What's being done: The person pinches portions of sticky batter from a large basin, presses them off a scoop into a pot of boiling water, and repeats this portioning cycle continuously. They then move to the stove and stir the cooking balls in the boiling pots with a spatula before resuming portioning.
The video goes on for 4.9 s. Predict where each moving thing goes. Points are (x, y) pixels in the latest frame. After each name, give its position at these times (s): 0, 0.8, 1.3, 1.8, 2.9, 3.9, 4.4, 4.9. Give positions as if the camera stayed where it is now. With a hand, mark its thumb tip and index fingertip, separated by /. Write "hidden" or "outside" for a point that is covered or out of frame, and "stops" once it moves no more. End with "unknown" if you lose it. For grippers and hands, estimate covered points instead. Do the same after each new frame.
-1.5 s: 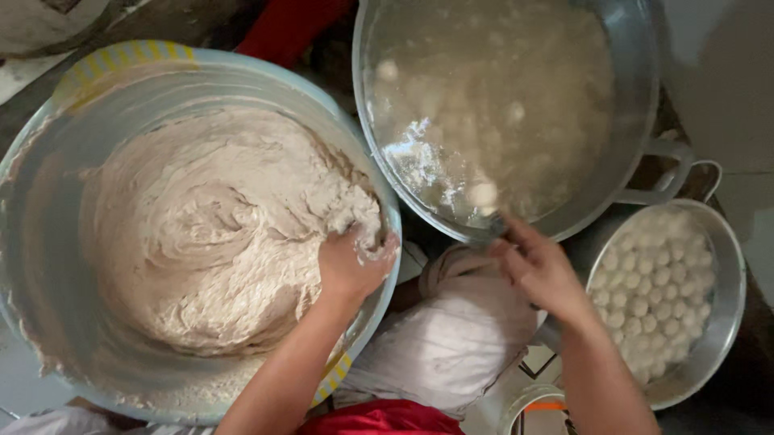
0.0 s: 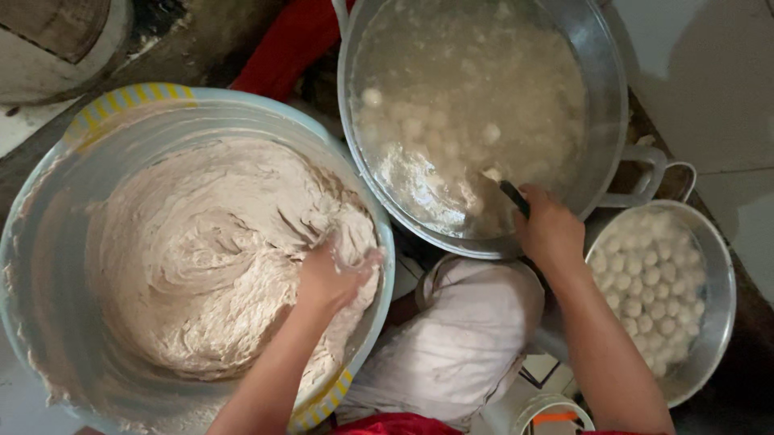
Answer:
small scoop with black handle: (507, 188) (414, 267) (509, 196) (411, 256) (394, 258) (434, 108) (379, 222) (425, 140)
left hand: (378, 252)/(338, 233) (403, 257)/(393, 246) (384, 237)/(370, 243) (398, 246)/(391, 245) (382, 245)/(377, 236) (355, 205)/(350, 218) (366, 213)/(357, 209) (360, 204)/(350, 204)
right hand: (519, 214)/(526, 192) (432, 289)/(424, 264) (519, 216)/(523, 194) (429, 281)/(420, 252) (409, 277)/(397, 245) (434, 133)/(434, 111) (404, 239)/(392, 222) (433, 163)/(431, 143)

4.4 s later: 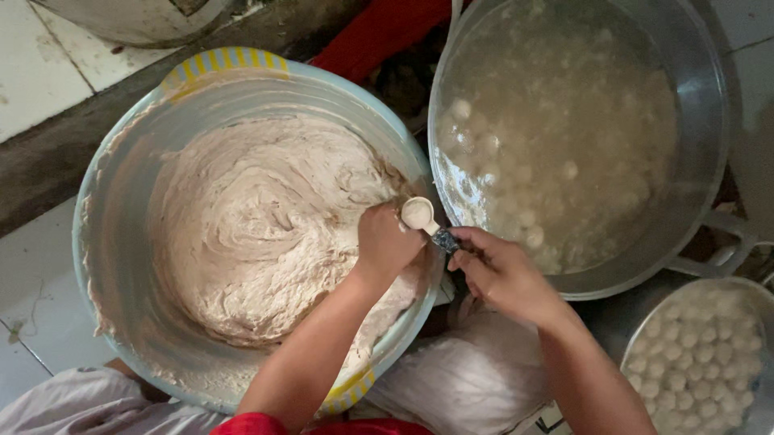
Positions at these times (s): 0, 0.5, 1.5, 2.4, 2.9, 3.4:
small scoop with black handle: (435, 231) (502, 158) (486, 132) (480, 175) (530, 139) (438, 238)
left hand: (421, 217)/(412, 212) (417, 207)/(407, 206) (418, 212)/(403, 211) (405, 179)/(361, 156) (420, 206)/(409, 216) (427, 224)/(416, 216)
right hand: (458, 254)/(447, 234) (505, 184)/(507, 163) (494, 152)/(494, 118) (480, 191)/(471, 185) (523, 165)/(529, 147) (461, 267)/(448, 240)

